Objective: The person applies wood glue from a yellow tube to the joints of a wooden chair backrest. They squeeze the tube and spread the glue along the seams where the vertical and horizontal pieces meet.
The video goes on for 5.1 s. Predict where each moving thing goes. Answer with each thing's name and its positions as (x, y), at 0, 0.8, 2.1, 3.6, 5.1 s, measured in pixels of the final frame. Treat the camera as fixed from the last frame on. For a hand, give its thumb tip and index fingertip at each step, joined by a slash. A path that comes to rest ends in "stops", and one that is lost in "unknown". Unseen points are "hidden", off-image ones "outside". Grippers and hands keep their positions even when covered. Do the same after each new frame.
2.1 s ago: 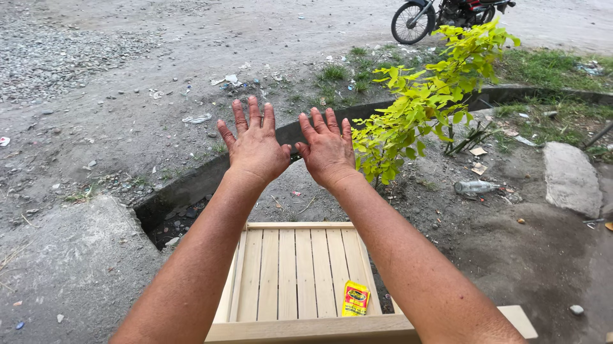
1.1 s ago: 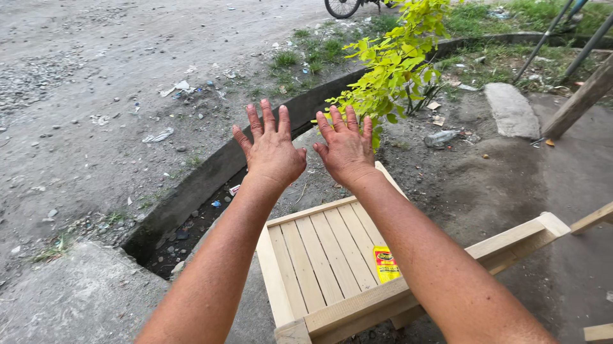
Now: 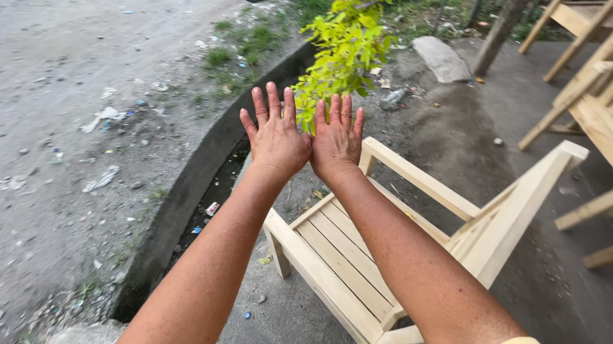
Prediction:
yellow wood glue pouch: (403, 228) (403, 228) (403, 228) (403, 220) (404, 122)
left hand: (315, 131)/(287, 78) (389, 133)/(389, 89) (411, 221)/(421, 192) (400, 224)/(402, 200) (409, 119)/(419, 110)
right hand: (297, 120)/(316, 72) (384, 121)/(412, 90) (412, 226)/(436, 214) (397, 223)/(403, 229) (384, 125)/(402, 122)

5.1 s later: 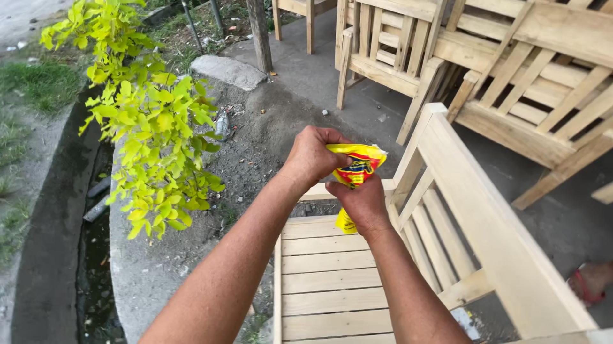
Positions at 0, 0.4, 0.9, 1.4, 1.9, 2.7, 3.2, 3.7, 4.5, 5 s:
yellow wood glue pouch: (355, 172) (341, 165) (346, 167) (366, 163) (388, 152) (398, 164) (412, 169) (414, 172) (415, 172) (426, 157)
left hand: (347, 164)/(347, 149) (358, 180)/(360, 163) (357, 178)/(366, 169) (376, 167)/(386, 160) (387, 167)/(407, 145) (406, 163)/(414, 162) (421, 164)/(423, 175) (429, 165)/(428, 176) (428, 164)/(428, 173) (439, 149)/(438, 160)
right hand: (330, 184)/(338, 168) (321, 170)/(324, 164) (326, 169)/(333, 167) (339, 172)/(349, 166) (359, 157)/(375, 161) (403, 175)/(428, 166) (424, 176)/(440, 170) (423, 177)/(440, 173) (427, 177)/(438, 171) (438, 160)/(448, 155)

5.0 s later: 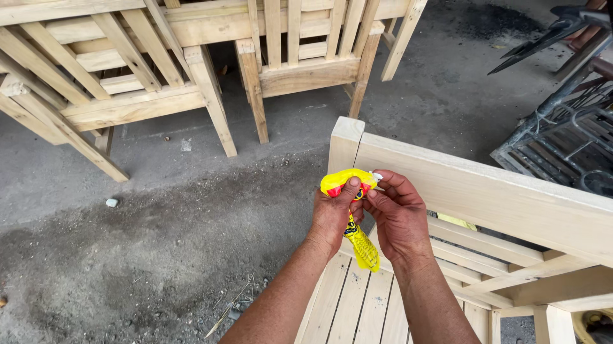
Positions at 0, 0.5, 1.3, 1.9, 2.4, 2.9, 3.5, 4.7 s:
yellow wood glue pouch: (349, 196) (341, 185) (330, 171) (329, 169) (330, 167) stops
left hand: (358, 176)/(361, 186) (350, 166)/(353, 178) (341, 152)/(343, 167) (339, 147)/(344, 164) (339, 148)/(345, 159) (339, 144)/(346, 158) stops
right hand: (372, 190)/(375, 175) (383, 167)/(378, 142) (372, 169)/(373, 135) (374, 170)/(374, 140) (382, 170)/(379, 140) (384, 172)/(372, 134) (385, 167)/(379, 137) (380, 165)/(377, 137)

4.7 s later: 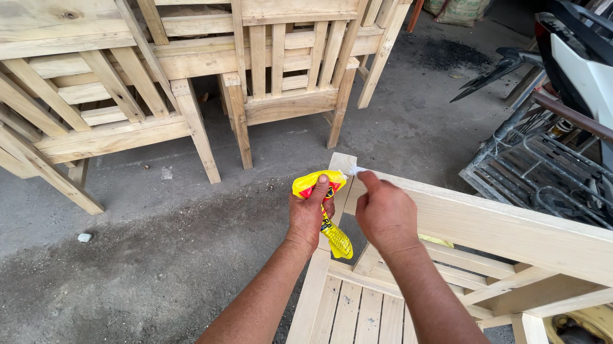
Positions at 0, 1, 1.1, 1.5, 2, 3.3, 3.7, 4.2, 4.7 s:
left hand: (327, 174)/(334, 186) (326, 175)/(335, 185) (327, 175)/(335, 186) (326, 177)/(334, 186) (326, 178)/(334, 186) (343, 186)/(344, 196) (335, 189)/(335, 199) stops
right hand: (367, 194)/(362, 169) (374, 201)/(363, 170) (375, 201)/(366, 171) (360, 205)/(347, 171) (359, 208)/(348, 169) (370, 205)/(359, 190) (373, 206)/(362, 188) (372, 223)/(360, 177) (379, 223)/(348, 182)

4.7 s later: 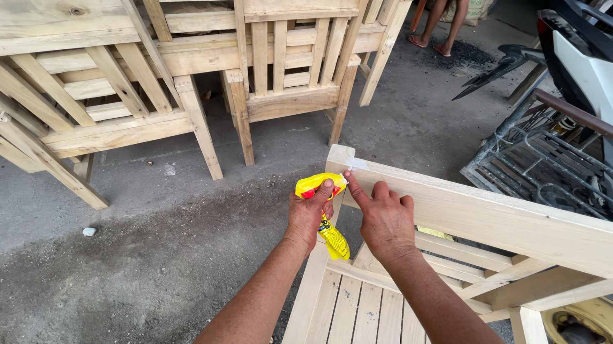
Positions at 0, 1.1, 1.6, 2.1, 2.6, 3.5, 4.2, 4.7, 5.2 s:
left hand: (332, 179)/(334, 188) (334, 178)/(336, 186) (333, 182)/(335, 189) (332, 183)/(335, 190) (332, 183)/(335, 190) (331, 182)/(334, 190) (330, 185)/(334, 192) (339, 194)/(337, 200) (338, 197)/(333, 203)
right hand: (377, 214)/(347, 174) (378, 218)/(349, 182) (364, 218)/(353, 178) (369, 217)/(355, 176) (368, 207)/(363, 166) (375, 207)/(347, 174) (367, 227)/(350, 187) (364, 213)/(352, 195) (362, 217)/(349, 198)

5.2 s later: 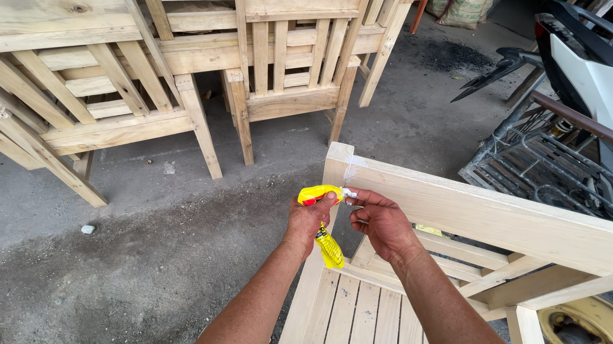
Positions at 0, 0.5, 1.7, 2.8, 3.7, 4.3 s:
yellow wood glue pouch: (320, 204) (314, 204) (319, 210) (317, 217) (325, 230) (328, 221)
left hand: (336, 193)/(331, 199) (328, 191)/(324, 196) (334, 197)/(327, 204) (331, 204)/(330, 207) (337, 221)/(338, 220) (336, 210)/(339, 210)
right hand: (360, 214)/(347, 195) (365, 218)/(348, 177) (372, 223)/(344, 187) (370, 208)/(340, 174) (367, 212)/(348, 188) (365, 204)/(348, 178)

